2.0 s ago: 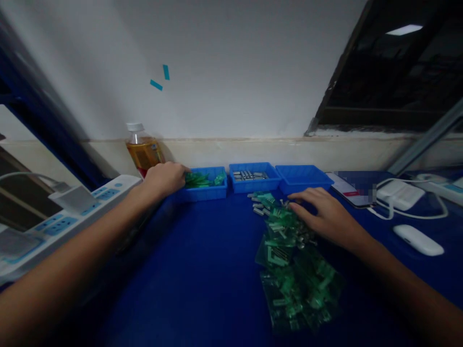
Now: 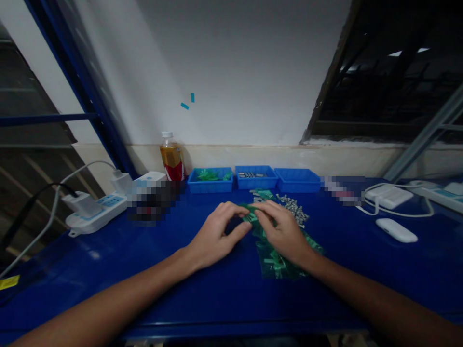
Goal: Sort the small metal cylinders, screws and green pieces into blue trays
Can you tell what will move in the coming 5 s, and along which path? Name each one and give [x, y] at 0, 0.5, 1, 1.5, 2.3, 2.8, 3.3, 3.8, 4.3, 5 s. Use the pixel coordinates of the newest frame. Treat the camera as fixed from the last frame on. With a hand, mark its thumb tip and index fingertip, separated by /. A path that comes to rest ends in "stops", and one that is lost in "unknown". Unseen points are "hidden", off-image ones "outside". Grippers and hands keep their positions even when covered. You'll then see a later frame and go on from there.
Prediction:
small green plastic bag of parts: [250, 214] [223, 173] [207, 171] hidden hidden hidden hidden hidden hidden hidden
small green plastic bag of parts: [265, 195] [265, 195] [265, 195] [265, 195] [271, 202] [246, 236] [252, 228] [242, 235] [250, 224] [202, 151]
left hand: [250, 223]/[250, 216] [218, 176]/[218, 174] [200, 170]/[204, 165] [245, 190]/[250, 186] [261, 211]/[267, 208] [241, 214]/[241, 227] [239, 238]/[251, 235] [230, 204]/[242, 220] [236, 235]/[247, 236] [201, 152]/[203, 150]
right hand: [256, 211]/[247, 211] [251, 226]/[240, 219] [252, 223]/[245, 217] [276, 198]/[275, 199] [273, 186]/[266, 200] [262, 237]/[236, 225] [251, 222]/[258, 241] [266, 231]/[248, 222] [254, 233]/[243, 219] [263, 235]/[246, 212]

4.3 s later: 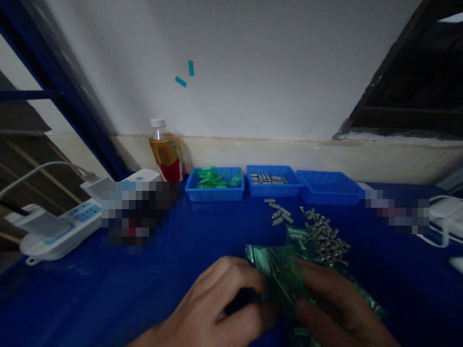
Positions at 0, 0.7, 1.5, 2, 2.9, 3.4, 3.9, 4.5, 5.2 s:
small green plastic bag of parts: [273, 270] [205, 147] [209, 175] hidden hidden hidden hidden hidden hidden
left hand: [260, 319]/[280, 321] [202, 151]/[205, 148] [206, 170]/[203, 171] [277, 211]/[282, 202] [271, 216]/[275, 214] [288, 230]/[292, 217] [280, 209]/[280, 218] [278, 218]/[280, 213] [264, 218]/[273, 213]
right hand: [287, 302]/[267, 270] [298, 297]/[275, 267] [295, 267]/[279, 247] [316, 220]/[306, 213] [298, 215]/[298, 216] [294, 222]/[292, 227] [295, 225]/[291, 218] [315, 187]/[316, 189] [311, 180]/[313, 183]

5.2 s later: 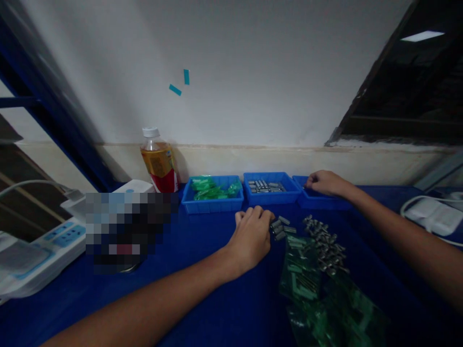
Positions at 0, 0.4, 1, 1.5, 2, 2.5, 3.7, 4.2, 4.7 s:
small metal cylinder: hidden hidden hidden [293, 234] [297, 233] [295, 236] [274, 183] [254, 186] [254, 184]
left hand: [266, 227]/[274, 222] [266, 219]/[275, 211] [276, 223]/[285, 217] [283, 235]/[296, 231] [289, 235]/[289, 234] [289, 238]/[289, 236] [281, 243]/[286, 236] stops
right hand: [307, 186]/[308, 189] [305, 187]/[303, 190] [301, 205]/[298, 198] [297, 240]/[292, 237] [297, 243]/[294, 233] [298, 244]/[294, 232] [276, 182]/[274, 184] [257, 188]/[256, 185] [254, 185]/[256, 182]

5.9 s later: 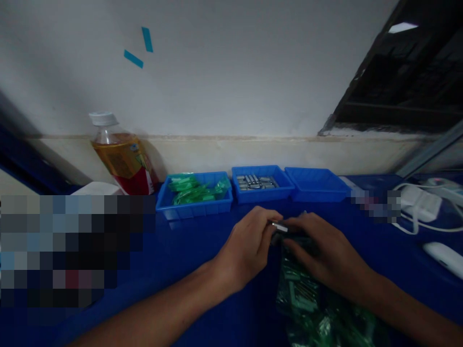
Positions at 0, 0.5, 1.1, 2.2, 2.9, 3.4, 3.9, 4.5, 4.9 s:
small metal cylinder: [280, 227] [288, 238] [293, 246] [296, 246] [267, 178] [243, 178] hidden hidden hidden
left hand: [273, 226]/[282, 223] [285, 242]/[298, 239] [288, 249]/[293, 252] [290, 254]/[294, 248] [278, 238]/[275, 229] [275, 241]/[271, 233] [271, 222]/[269, 233] [289, 245]/[289, 233] [279, 228]/[277, 237]
right hand: [289, 240]/[283, 229] [296, 244]/[293, 244] [301, 245]/[303, 254] [299, 246]/[308, 258] [269, 181]/[268, 181] [248, 176]/[238, 174] [273, 217]/[265, 209] [294, 234]/[293, 242] [289, 241]/[283, 236]

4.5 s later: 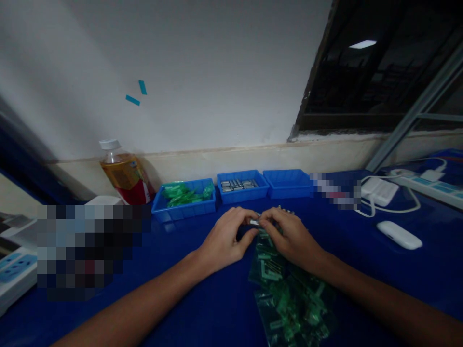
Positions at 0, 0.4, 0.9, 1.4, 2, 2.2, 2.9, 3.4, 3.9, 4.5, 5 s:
small metal cylinder: [254, 223] [255, 220] [228, 185] [227, 186] hidden hidden hidden hidden hidden hidden hidden
small metal cylinder: hidden hidden hidden [245, 217] [244, 210] [246, 210] [245, 179] [230, 183] hidden hidden hidden
left hand: [257, 229]/[258, 221] [249, 217]/[250, 226] [244, 225]/[248, 223] [245, 219]/[247, 218] [240, 210]/[240, 210] [240, 209]/[241, 209] [257, 233]/[254, 219] [259, 241]/[266, 228] [248, 229]/[252, 224] [251, 224]/[256, 218] [252, 224]/[256, 226]
right hand: [262, 221]/[261, 228] [256, 226]/[251, 223] [231, 184]/[229, 184] [229, 182]/[226, 184] [246, 218]/[239, 209] [248, 213]/[244, 212] [247, 180]/[246, 180] [232, 183]/[230, 184] [241, 187]/[238, 189] [259, 226]/[256, 223] [263, 230]/[259, 227]

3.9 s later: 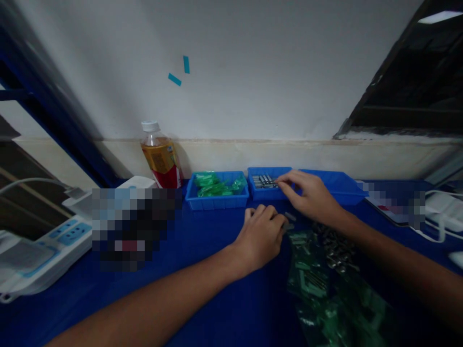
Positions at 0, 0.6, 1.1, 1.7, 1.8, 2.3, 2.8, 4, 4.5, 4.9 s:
small metal cylinder: hidden [300, 226] [303, 231] [302, 234] [304, 234] [303, 231] [268, 181] hidden hidden hidden
small green plastic bag of parts: [302, 243] [302, 243] [302, 243] [302, 243] [302, 243] [302, 243] [302, 243] [300, 228] [304, 227] [248, 157]
left hand: [282, 231]/[286, 226] [293, 228]/[298, 222] [295, 229]/[298, 232] [298, 234]/[297, 233] [301, 237]/[298, 235] [298, 233]/[297, 231] [304, 259]/[303, 237] [286, 230]/[302, 231] [303, 232]/[303, 226] [241, 160]/[244, 156]
right hand: [280, 185]/[275, 187] [302, 231]/[297, 227] [306, 238]/[302, 233] [305, 246]/[301, 236] [306, 244]/[300, 235] [304, 241]/[301, 233] [273, 183]/[271, 182] [319, 217]/[305, 219] [322, 239]/[316, 239] [315, 244]/[306, 227]

